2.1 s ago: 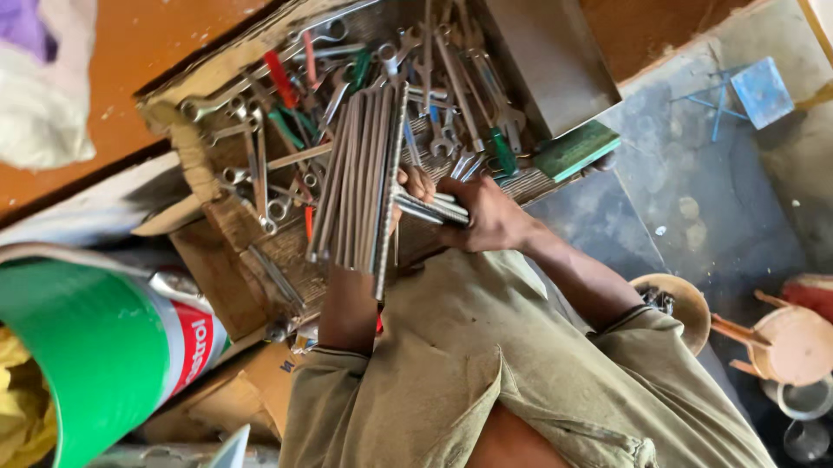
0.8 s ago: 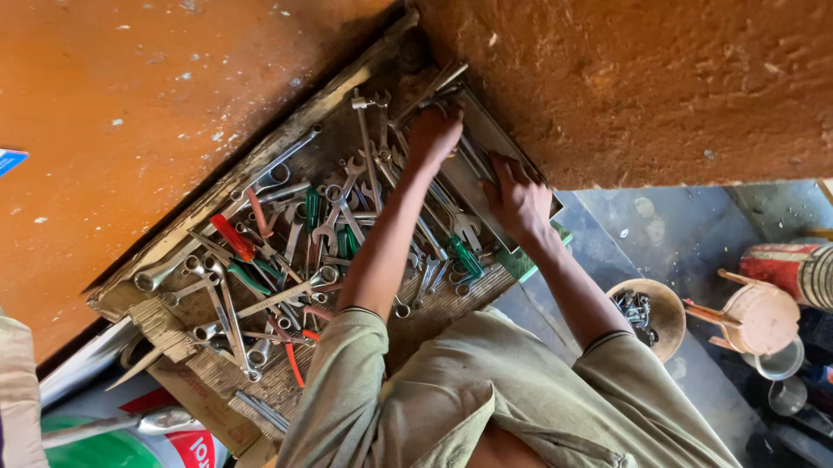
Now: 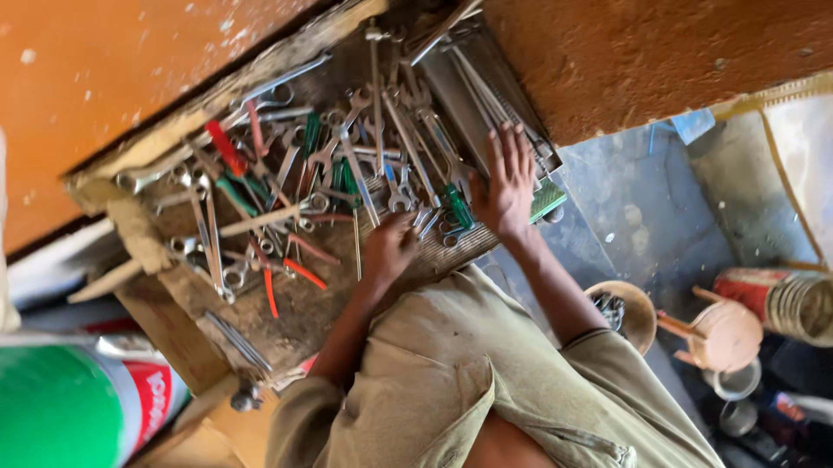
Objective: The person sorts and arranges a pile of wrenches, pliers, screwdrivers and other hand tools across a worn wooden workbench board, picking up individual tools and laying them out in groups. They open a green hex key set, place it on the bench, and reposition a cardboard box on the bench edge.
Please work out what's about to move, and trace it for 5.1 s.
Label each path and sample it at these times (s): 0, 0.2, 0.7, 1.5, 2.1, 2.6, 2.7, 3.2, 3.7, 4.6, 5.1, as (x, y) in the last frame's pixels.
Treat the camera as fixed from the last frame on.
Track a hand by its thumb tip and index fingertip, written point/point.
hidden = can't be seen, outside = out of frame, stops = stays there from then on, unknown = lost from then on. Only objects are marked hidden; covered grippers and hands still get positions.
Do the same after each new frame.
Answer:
bunch of steel ring spanners: (361, 182) (361, 182) (365, 191) (255, 299) (260, 294) (280, 287) (279, 286) (208, 324) (193, 330) (175, 354) (193, 337)
long steel ring spanner: (258, 222) (258, 222) (258, 222) (252, 224) (320, 218) (319, 267) (319, 268) (251, 296) hidden hidden hidden
offset steel ring spanner: (212, 234) (212, 234) (212, 234) (212, 234) (212, 234) (212, 234) (212, 234) (212, 234) (237, 225) (247, 315) hidden
left hand: (417, 228)/(413, 211) (378, 257)/(370, 247) (373, 280)/(362, 264) (242, 267)/(249, 244) (262, 258)/(271, 235) (295, 252)/(306, 230) (302, 254)/(314, 238) (222, 290)/(226, 266) (219, 301)/(220, 272) (202, 331)/(209, 309) (224, 299)/(233, 293)
right hand: (474, 172)/(492, 133) (420, 224)/(415, 208) (368, 203)/(371, 191) (286, 218)/(276, 206) (345, 222)/(343, 206) (357, 265)/(357, 267) (362, 268)/(364, 273) (295, 200)/(288, 182) (273, 241)/(278, 242) (187, 255)/(172, 253) (201, 244)/(206, 245)

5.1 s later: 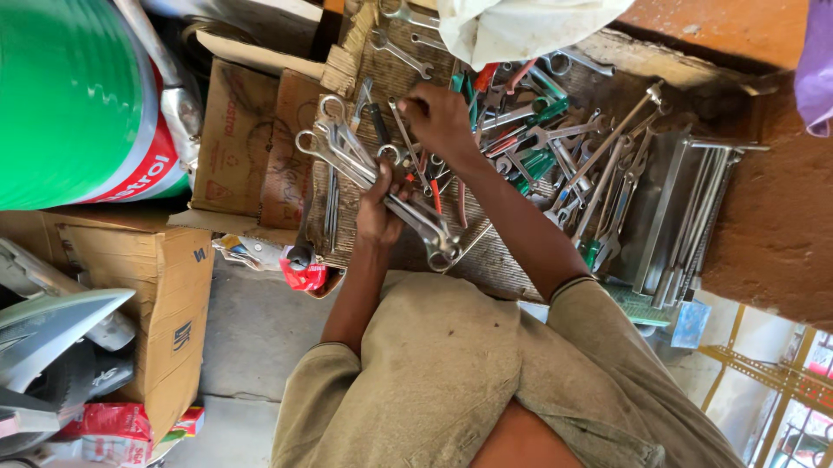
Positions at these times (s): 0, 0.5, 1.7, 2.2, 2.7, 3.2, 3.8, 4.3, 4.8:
bunch of steel ring spanners: (377, 185) (366, 189) (388, 198) (415, 212) (555, 264) (708, 231) (707, 213) (715, 216) (725, 211)
thick steel ring spanner: (510, 117) (510, 117) (505, 141) (557, 220) (579, 242) hidden hidden hidden hidden
left hand: (382, 168)/(389, 169) (373, 172)/(375, 172) (381, 180)/(397, 187) (422, 195)/(428, 197) (562, 248)/(580, 226) (736, 219)/(731, 218) (748, 206)/(722, 196) (734, 223)/(720, 196) (615, 285)/(618, 272)
right hand: (403, 108)/(404, 112) (398, 105)/(404, 87) (543, 157)/(550, 139) (571, 260)/(551, 267) (572, 301)/(578, 291) (702, 318)/(692, 295) (670, 290)/(696, 289) (663, 293)/(687, 294) (635, 296)/(666, 290)

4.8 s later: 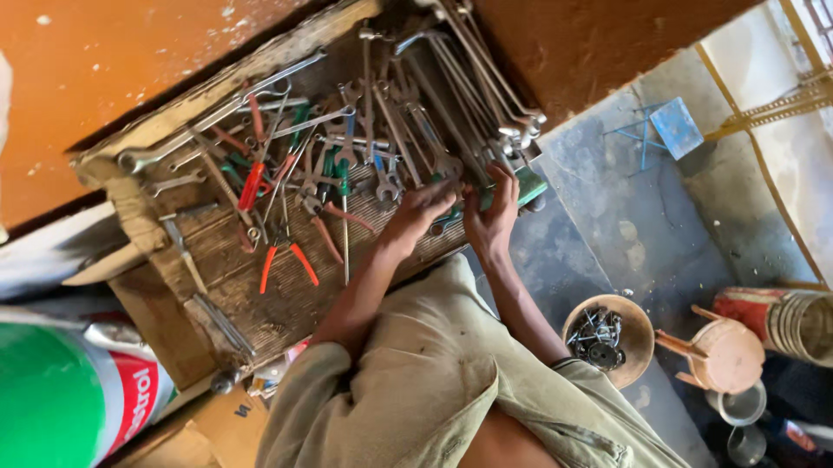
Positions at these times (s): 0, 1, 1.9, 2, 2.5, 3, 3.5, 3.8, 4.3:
extra-large steel ring spanner: (221, 112) (221, 112) (221, 112) (221, 112) (221, 112) (221, 112) (248, 136) (279, 108) (265, 240)
bunch of small ring spanners: hidden hidden (304, 186) (306, 200) (297, 246) (266, 237) (258, 267) (271, 248) (273, 246)
left hand: (452, 197)/(459, 181) (294, 252)/(303, 231) (301, 187)/(306, 181) (303, 188)/(309, 182) (266, 221)/(284, 209) (234, 226)/(241, 204) (235, 248)/(254, 239) (258, 228)/(270, 228) (245, 219)/(261, 229)
right hand: (473, 191)/(487, 166) (323, 143)/(309, 115) (318, 191)/(331, 188) (319, 212)/(330, 210) (254, 85)/(260, 85) (240, 149)/(245, 145) (284, 153)/(275, 129) (321, 126)/(322, 118) (278, 162)/(274, 160)

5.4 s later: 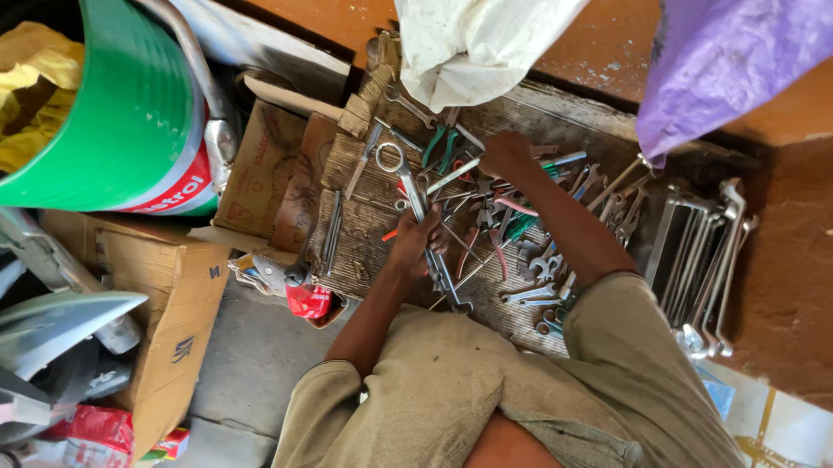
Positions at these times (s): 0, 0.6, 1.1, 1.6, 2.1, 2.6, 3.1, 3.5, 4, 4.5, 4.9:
extra-large steel ring spanner: (423, 224) (485, 277) (517, 296) (666, 314) (702, 328) (693, 317) stops
bunch of small ring spanners: (427, 241) (481, 298) (525, 302) (652, 296) (711, 289) (705, 278) stops
pink-handled cutting pliers: (483, 237) (483, 237) (483, 237) (483, 237) (483, 237) (483, 237) (483, 237) (483, 237) (483, 237) (483, 237) (492, 257)
left hand: (437, 208)/(432, 220) (494, 261)/(497, 255) (509, 259)/(513, 260) (643, 290)/(641, 292) (697, 270)/(699, 269) (689, 268)/(694, 255) (675, 273)/(676, 256) (643, 281)/(646, 267) (494, 311)/(503, 296) (466, 287)/(474, 268) (464, 286)/(469, 273)
right hand: (486, 165)/(495, 160) (506, 301)/(499, 293) (521, 358)/(528, 352) (589, 365)/(616, 347) (614, 368)/(653, 372) (645, 373)/(655, 367) (660, 357)/(682, 358) (666, 387)/(682, 394) (550, 273)/(564, 260) (503, 231)/(506, 206) (512, 270)/(515, 267)

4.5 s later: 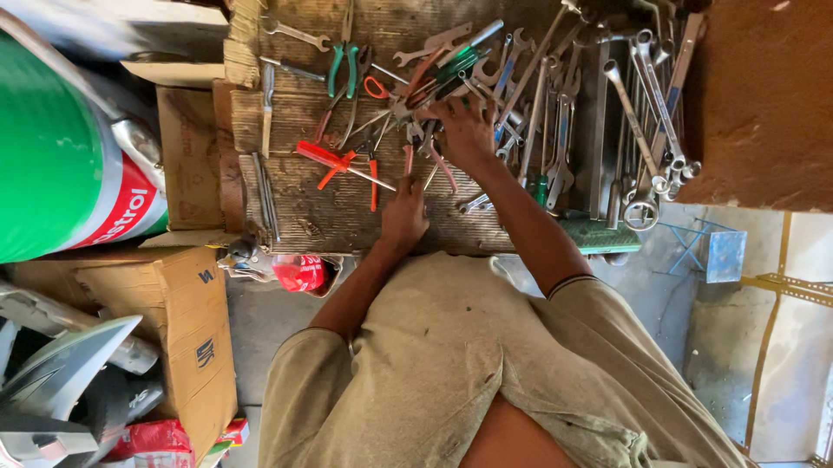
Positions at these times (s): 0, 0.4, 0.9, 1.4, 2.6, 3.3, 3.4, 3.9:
pink-handled cutting pliers: (424, 153) (432, 165) (437, 167) (359, 201) (689, 117) (661, 108) stops
worn red-handled pliers: (423, 91) (423, 91) (423, 91) (423, 91) (423, 91) (423, 91) (410, 151) (562, 151)
red-handled screwdriver: (325, 157) (325, 157) (325, 157) (325, 157) (336, 166) (364, 194) stops
left hand: (422, 207)/(422, 185) (418, 206)/(418, 191) (447, 216)/(427, 164) (363, 183)/(367, 183) (357, 178)/(367, 169) (411, 188)/(402, 171) (409, 173)/(398, 171) (486, 208)/(478, 165)
right hand: (438, 135)/(431, 107) (458, 173)/(459, 169) (463, 205)/(461, 213) (437, 176)/(431, 154) (664, 133)/(708, 96) (443, 195)/(444, 163) (443, 193)/(449, 161) (552, 163)/(558, 150)

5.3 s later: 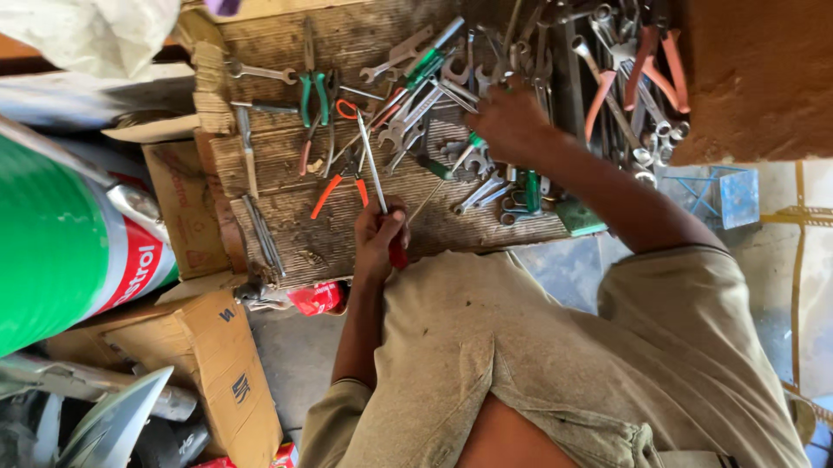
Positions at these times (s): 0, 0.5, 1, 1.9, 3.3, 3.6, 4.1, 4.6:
red-handled screwdriver: (391, 234) (580, 170) (660, 133) (666, 126) stops
long green-handled screwdriver: (471, 146) (624, 158) (682, 130) (692, 110) (690, 136) stops
teal-handled long-nose pliers: (312, 90) (312, 90) (312, 90) (312, 90) (312, 90) (312, 90) (313, 83) (324, 132)
dark-handled worn pliers: (320, 133) (320, 133) (320, 133) (320, 133) (320, 133) (320, 133) (329, 104) (326, 121)
orange-handled circlip pliers: (345, 183) (345, 183) (345, 183) (345, 183) (362, 196) stops
left hand: (402, 212)/(401, 205) (577, 131)/(582, 107) (679, 93)/(670, 64) (394, 125)/(376, 101) (396, 222)/(373, 191) (378, 239)/(336, 198) (329, 112)/(298, 85) (338, 166)/(300, 136)
right hand: (497, 143)/(480, 119) (599, 173)/(626, 141) (590, 219)/(620, 203) (508, 159)/(516, 143) (690, 147)/(709, 131) (620, 161)/(622, 149) (525, 183)/(523, 171) (539, 204)/(546, 194)

